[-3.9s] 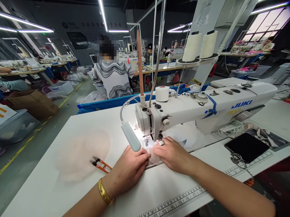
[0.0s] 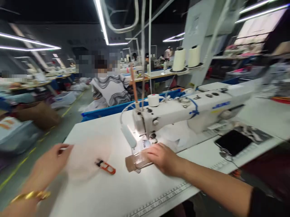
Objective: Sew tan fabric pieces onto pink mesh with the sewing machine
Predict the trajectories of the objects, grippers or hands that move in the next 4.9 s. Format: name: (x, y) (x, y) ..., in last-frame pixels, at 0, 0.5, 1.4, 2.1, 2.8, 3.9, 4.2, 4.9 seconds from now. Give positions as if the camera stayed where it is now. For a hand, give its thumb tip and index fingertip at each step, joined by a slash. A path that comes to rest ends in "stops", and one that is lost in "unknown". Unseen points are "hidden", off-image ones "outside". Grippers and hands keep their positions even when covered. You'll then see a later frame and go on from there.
sheer pink mesh piece: (82, 158) (144, 164) (149, 171) (151, 168) (152, 169) (154, 170) (154, 168) (154, 165)
left hand: (80, 144)/(75, 148) (124, 161)/(129, 156) (141, 161)/(135, 164) (146, 151)/(145, 157) (149, 152)/(146, 154) (147, 153)/(149, 158) (147, 154)/(149, 157) (148, 154)/(149, 150)
right hand: (154, 157)/(146, 158) (165, 187)/(159, 183) (165, 186)/(165, 191) (148, 153)/(148, 153) (149, 152)/(151, 154) (152, 148)/(152, 151) (154, 150)/(153, 155) (154, 147)/(150, 149)

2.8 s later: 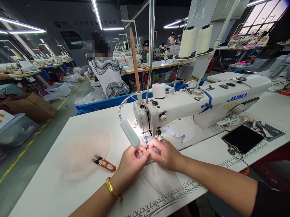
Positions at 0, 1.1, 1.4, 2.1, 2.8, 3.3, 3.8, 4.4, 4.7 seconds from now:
sheer pink mesh piece: (154, 170) (156, 169) (156, 167) (155, 163) (153, 158) (149, 149) (149, 147) (151, 161) (152, 157)
left hand: (151, 151)/(147, 153) (148, 152)/(150, 156) (148, 152)/(150, 155) (148, 153)/(149, 148) (152, 177)/(150, 159) (144, 152)/(147, 154) (149, 149)/(149, 152) (153, 158)/(153, 164) (152, 163)/(156, 166)
right hand: (151, 151)/(153, 153) (153, 145)/(153, 148) (155, 147)/(154, 153) (155, 144)/(150, 147) (156, 150)/(156, 153) (155, 146)/(157, 153) (155, 143)/(154, 151) (154, 161)/(162, 163) (156, 170)/(167, 166)

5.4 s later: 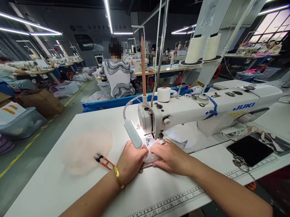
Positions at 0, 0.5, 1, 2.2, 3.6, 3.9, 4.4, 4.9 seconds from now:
sheer pink mesh piece: (150, 155) (150, 150) (150, 154) (148, 149) (150, 156) (151, 156) (151, 155) (149, 151)
left hand: (144, 151)/(150, 155) (145, 150)/(150, 155) (144, 157)/(148, 163) (144, 149)/(147, 153) (146, 156)/(150, 156) (144, 156)/(150, 156) (145, 159)/(150, 163) (142, 155)/(149, 159)
right hand: (154, 160)/(156, 158) (154, 149)/(154, 155) (154, 162)/(159, 162) (154, 151)/(154, 151) (158, 154)/(155, 158) (160, 153)/(153, 156) (159, 155)/(156, 159) (159, 153)/(153, 156)

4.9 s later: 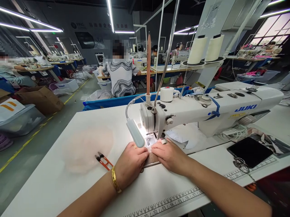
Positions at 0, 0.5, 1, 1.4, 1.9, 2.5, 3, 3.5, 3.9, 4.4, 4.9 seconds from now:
sheer pink mesh piece: (150, 151) (148, 144) (143, 153) (139, 161) (150, 160) (152, 167) (152, 167) (152, 166) (152, 166) (156, 176) (158, 173)
left hand: (144, 154)/(150, 158) (144, 148)/(148, 148) (144, 159)/(140, 162) (134, 148)/(132, 148) (144, 154)/(142, 161) (145, 154)/(151, 147) (145, 155)/(151, 149) (143, 152)/(150, 150) (144, 152)/(148, 154) (155, 169)/(155, 174) (148, 156)/(149, 159)
right hand: (159, 152)/(154, 155) (159, 148)/(150, 145) (152, 157)/(143, 155) (153, 181)/(146, 187) (150, 165)/(150, 156) (154, 153)/(156, 158) (154, 154)/(155, 159) (154, 153)/(155, 158) (154, 156)/(150, 152) (160, 173)/(164, 175) (153, 151)/(156, 154)

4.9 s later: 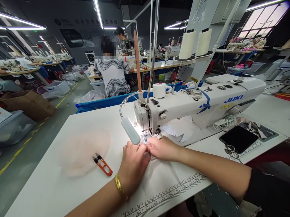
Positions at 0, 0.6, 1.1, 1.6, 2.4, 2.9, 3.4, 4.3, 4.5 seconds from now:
sheer pink mesh piece: (156, 168) (154, 164) (153, 160) (153, 159) (150, 144) (150, 151) (149, 150) (146, 146) (146, 146)
left hand: (146, 153)/(147, 156) (146, 153)/(151, 152) (146, 151)/(150, 146) (146, 150)/(150, 145) (145, 147)/(145, 151) (145, 154)/(149, 159) (142, 147)/(147, 152) (141, 144)/(145, 147) (141, 143)/(144, 145)
right hand: (150, 147)/(153, 150) (153, 149)/(149, 152) (155, 144)/(150, 147) (155, 143)/(149, 144) (155, 140)/(160, 147) (153, 169)/(157, 161) (151, 157)/(157, 155) (150, 151)/(155, 151) (150, 150)/(154, 149)

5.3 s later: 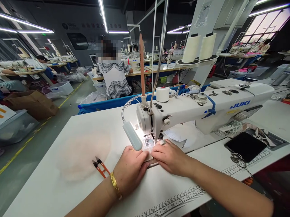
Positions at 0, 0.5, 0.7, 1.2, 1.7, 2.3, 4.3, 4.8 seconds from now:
thin white fabric piece: (183, 134) (183, 134) (183, 134) (183, 134) (183, 134) (183, 134) (174, 130) (177, 131)
left hand: (146, 161)/(148, 164) (146, 157)/(150, 159) (142, 156)/(149, 160) (143, 150)/(146, 153) (146, 160)/(151, 164) (145, 152)/(149, 156) unknown
right hand: (157, 156)/(156, 160) (159, 156)/(155, 159) (159, 154)/(152, 155) (154, 148)/(150, 151) (153, 155)/(158, 162) (155, 151)/(154, 155) (173, 137)/(170, 134) (181, 131)/(180, 131)

